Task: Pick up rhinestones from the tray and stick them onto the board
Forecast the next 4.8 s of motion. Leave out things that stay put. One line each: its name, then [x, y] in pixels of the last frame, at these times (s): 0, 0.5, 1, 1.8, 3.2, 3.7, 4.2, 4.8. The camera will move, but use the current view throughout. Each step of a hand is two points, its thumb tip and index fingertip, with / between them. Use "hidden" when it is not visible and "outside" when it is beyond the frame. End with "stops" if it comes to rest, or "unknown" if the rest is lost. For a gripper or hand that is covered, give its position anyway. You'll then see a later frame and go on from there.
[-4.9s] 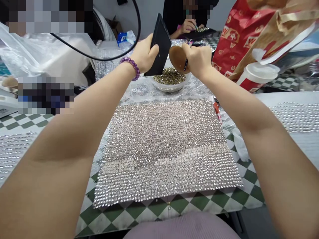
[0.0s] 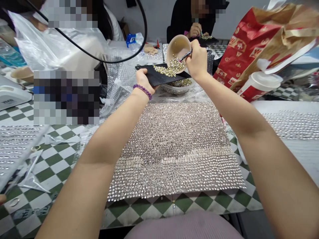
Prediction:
small beige bowl: [178, 53] [182, 56] [184, 52] [157, 54] [184, 56] [187, 62] [182, 63] [185, 64]
purple rhinestone picker pen: [186, 56] [190, 59] [192, 52] [165, 55] [197, 49] [194, 67] [193, 61] [199, 59]
right hand: [186, 57]/[182, 50] [191, 61]/[190, 56] [190, 54]/[190, 50] [166, 60]/[157, 49] [182, 48]/[187, 56] [200, 64]/[194, 54] [186, 70]/[184, 67] [193, 67]/[189, 67]

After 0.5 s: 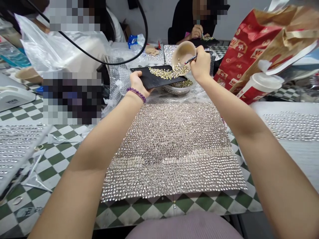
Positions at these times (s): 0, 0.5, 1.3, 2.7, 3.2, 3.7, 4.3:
small beige bowl: [184, 57] [185, 53] [159, 55] [186, 57] [189, 63] [183, 64] [186, 65]
purple rhinestone picker pen: [191, 60] [194, 53] [167, 57] [198, 50] [195, 67] [194, 62] [200, 60]
right hand: [193, 62]/[191, 57] [192, 55]/[192, 52] [167, 61]/[159, 50] [183, 49]/[188, 57] [201, 65]/[195, 55] [188, 71]/[186, 68] [194, 68]/[190, 68]

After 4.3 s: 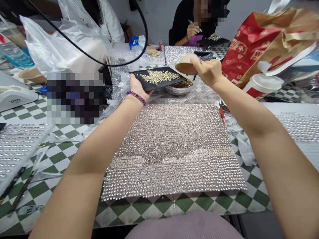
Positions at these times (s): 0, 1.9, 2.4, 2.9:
black rhinestone tray: [158, 78] hidden [172, 76] [175, 76]
small beige bowl: [187, 65] [213, 76] stops
purple rhinestone picker pen: [201, 61] [175, 67] [156, 71] [156, 77]
right hand: [195, 69]/[191, 68] [168, 67]/[173, 65] [152, 74]/[153, 69] [156, 79]/[153, 77]

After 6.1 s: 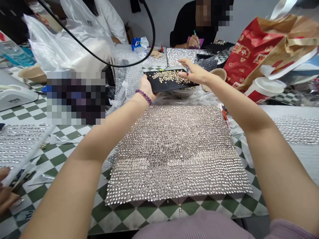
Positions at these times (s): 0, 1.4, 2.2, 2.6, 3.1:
black rhinestone tray: hidden [170, 80] [168, 84] [166, 85] [166, 88]
purple rhinestone picker pen: [187, 69] [200, 70] [198, 79] [199, 81] [201, 85]
right hand: [177, 77]/[175, 62] [191, 69]/[187, 67] [189, 79]/[186, 76] [188, 86]/[187, 79] [189, 86]/[188, 81]

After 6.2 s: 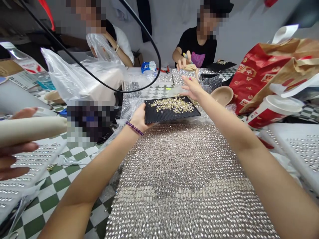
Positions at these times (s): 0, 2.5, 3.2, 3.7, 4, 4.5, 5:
wooden brush: [190, 67] outside [265, 13] [206, 54] [199, 84] [189, 100] [170, 94]
purple rhinestone picker pen: [190, 79] hidden hidden [230, 58] [215, 83] [202, 100] [181, 96]
left hand: [151, 103]/[159, 101] [154, 100]/[158, 103] [153, 103]/[159, 102] [153, 104]/[159, 102] [153, 102]/[160, 101] [153, 102]/[159, 101] [155, 96]/[163, 95]
right hand: [182, 75]/[186, 74] [249, 24]/[238, 38] [247, 35]/[238, 51] [210, 66]/[209, 70] [213, 89]/[208, 87] [195, 101]/[198, 104] [175, 99]/[179, 97]

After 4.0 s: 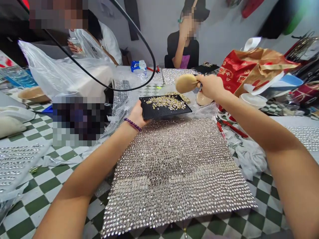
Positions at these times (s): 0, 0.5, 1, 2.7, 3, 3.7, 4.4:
black rhinestone tray: [165, 106] [164, 106] [163, 101] [163, 93] [162, 95] [161, 97] [162, 98]
wooden brush: [187, 83] [178, 97] [160, 92] [208, 79] [206, 82] [196, 84] [170, 87]
purple rhinestone picker pen: [200, 82] [190, 97] [170, 93] [217, 80] [212, 84] [206, 86] [174, 90]
left hand: [145, 99]/[151, 99] [144, 99]/[151, 99] [146, 94]/[154, 92] [143, 92]/[146, 89] unknown
right hand: [199, 88]/[194, 86] [183, 99]/[187, 101] [165, 97]/[169, 94] [209, 78]/[216, 80] [206, 82]/[211, 83] [197, 80]/[201, 85] [170, 89]/[173, 87]

